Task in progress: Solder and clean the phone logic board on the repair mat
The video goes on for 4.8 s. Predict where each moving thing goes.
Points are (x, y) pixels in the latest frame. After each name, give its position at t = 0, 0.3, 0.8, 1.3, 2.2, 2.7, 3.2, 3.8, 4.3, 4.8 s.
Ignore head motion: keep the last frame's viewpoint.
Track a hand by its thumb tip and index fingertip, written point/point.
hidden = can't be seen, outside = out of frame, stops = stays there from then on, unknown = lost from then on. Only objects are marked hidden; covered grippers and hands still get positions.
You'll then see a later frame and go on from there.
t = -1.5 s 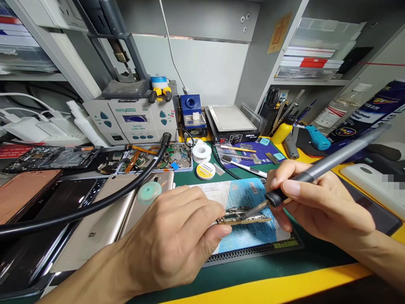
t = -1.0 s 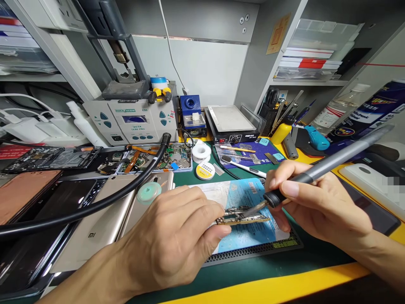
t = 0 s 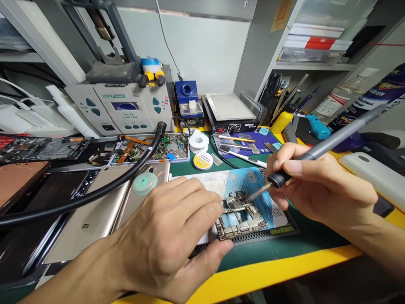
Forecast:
phone logic board: (239, 217) (239, 219) (239, 219) (234, 213) (225, 200) (225, 200) (224, 199) (223, 198) (212, 195) (210, 199)
soldering iron with black and grey handle: (301, 161) (296, 167) (295, 169) (311, 192) (299, 234) (293, 232) (293, 233) (289, 233) (284, 176) (282, 171)
left hand: (225, 239)/(221, 225) (221, 238)/(222, 223) (220, 237)/(222, 221) (218, 233)/(219, 220) (212, 216)/(220, 193) (213, 217)/(220, 197) (212, 217)/(219, 197) (211, 219)/(226, 194) (213, 210)/(210, 184) (212, 215)/(214, 179)
right hand: (280, 167)/(283, 172) (275, 171)/(279, 171) (280, 172)/(282, 174) (275, 198)/(283, 204) (283, 235)/(272, 233) (273, 233)/(264, 233) (280, 240)/(267, 237) (282, 260)/(264, 220) (261, 182)/(261, 186) (256, 178)/(262, 184)

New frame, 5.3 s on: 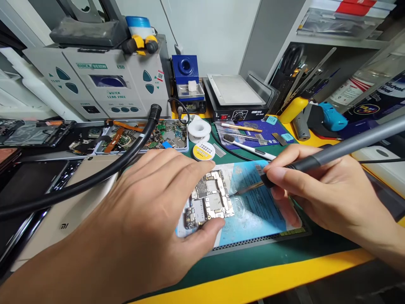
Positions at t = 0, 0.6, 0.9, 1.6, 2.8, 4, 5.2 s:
soldering iron with black and grey handle: (307, 164) (307, 171) (328, 202) (324, 209) (325, 213) (328, 213) (324, 216)
left hand: (213, 207)/(215, 174) (206, 209)/(215, 186) (209, 211)/(214, 181) (205, 206)/(215, 174) (205, 207)/(216, 174) (212, 209)/(220, 177) (213, 210)/(218, 178)
right hand: (263, 173)/(271, 169) (262, 176)/(272, 186) (276, 197)/(288, 199) (275, 209)/(284, 205) (279, 204)/(285, 211) (275, 206)/(283, 205) (272, 211)/(277, 208)

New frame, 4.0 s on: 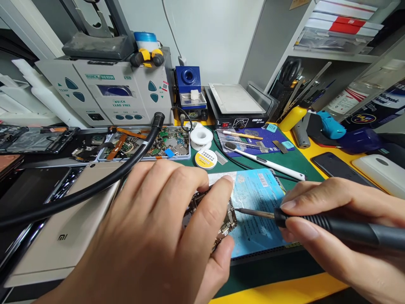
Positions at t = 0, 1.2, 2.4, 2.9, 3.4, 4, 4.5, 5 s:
phone logic board: (218, 215) (218, 216) (210, 209) stops
soldering iron with black and grey handle: (335, 227) (331, 230) (309, 156) (313, 151) (307, 148) (302, 126) hidden hidden
left hand: (216, 220)/(224, 188) (218, 221)/(222, 188) (180, 261)/(209, 254) unknown
right hand: (280, 218)/(289, 217) (278, 223)/(284, 221) (276, 155)/(285, 167) (271, 148)/(278, 159) (266, 150)/(269, 156) (269, 115)/(266, 130) unknown

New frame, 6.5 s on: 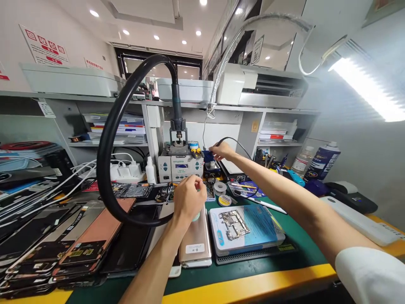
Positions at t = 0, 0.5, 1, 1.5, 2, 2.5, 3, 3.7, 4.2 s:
grey cordless rotary grinding pen: (283, 182) (283, 182) (283, 182) (284, 178) (287, 183) (293, 192) (254, 168) (277, 176) (267, 187)
left hand: (205, 180)/(200, 178) (205, 181)/(200, 180) (208, 185)/(203, 186) (214, 191)/(209, 192) (238, 223)/(229, 208) (239, 229)/(230, 210) (235, 228)/(231, 215) (241, 231)/(238, 215) (241, 231)/(236, 221)
right hand: (208, 147)/(209, 149) (214, 169)/(216, 173) (286, 169)/(288, 170) (279, 179)/(286, 180) unknown

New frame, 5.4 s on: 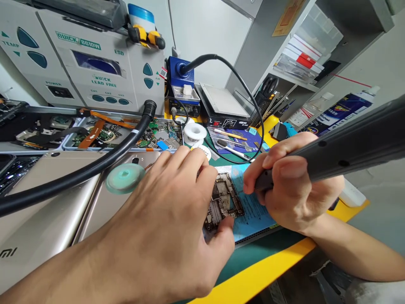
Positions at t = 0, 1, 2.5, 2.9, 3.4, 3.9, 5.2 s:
phone logic board: (221, 202) (222, 201) (222, 201) (221, 201) (223, 203) (221, 205) (212, 218)
grey cordless rotary grinding pen: (332, 154) (326, 152) (331, 145) (329, 147) (354, 113) (298, 118) (306, 115)
left hand: (221, 210)/(215, 201) (221, 211)/(219, 200) (220, 210)/(218, 201) (220, 211)/(218, 202) (218, 211)/(224, 182) (224, 213)/(232, 172) (228, 228)/(243, 192)
right hand: (279, 160)/(270, 171) (268, 163)/(266, 178) (271, 160)/(269, 184) (266, 165)/(269, 183) (303, 102)/(285, 135) (271, 101)/(266, 153) (267, 109)/(271, 149)

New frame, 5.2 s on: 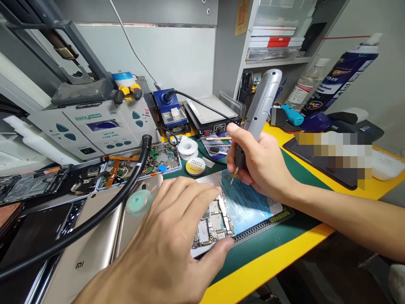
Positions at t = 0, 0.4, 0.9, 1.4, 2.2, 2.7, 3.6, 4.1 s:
phone logic board: (211, 221) (210, 219) (205, 214) (207, 214) (211, 219) stops
grey cordless rotary grinding pen: (256, 118) (260, 116) (264, 114) (293, 107) (262, 140) (243, 159) (227, 168) (233, 167)
left hand: (219, 229)/(223, 196) (219, 234)/(213, 185) (214, 233)/(200, 179) (218, 224)/(214, 187) (217, 220)/(210, 206) (217, 219)/(208, 214) stops
right hand: (223, 123)/(239, 153) (227, 118)/(238, 147) (226, 119)/(238, 156) (237, 123)/(235, 164) (205, 156)/(245, 187) (204, 174)/(233, 200) (178, 174)/(232, 200) (185, 175)/(232, 199)

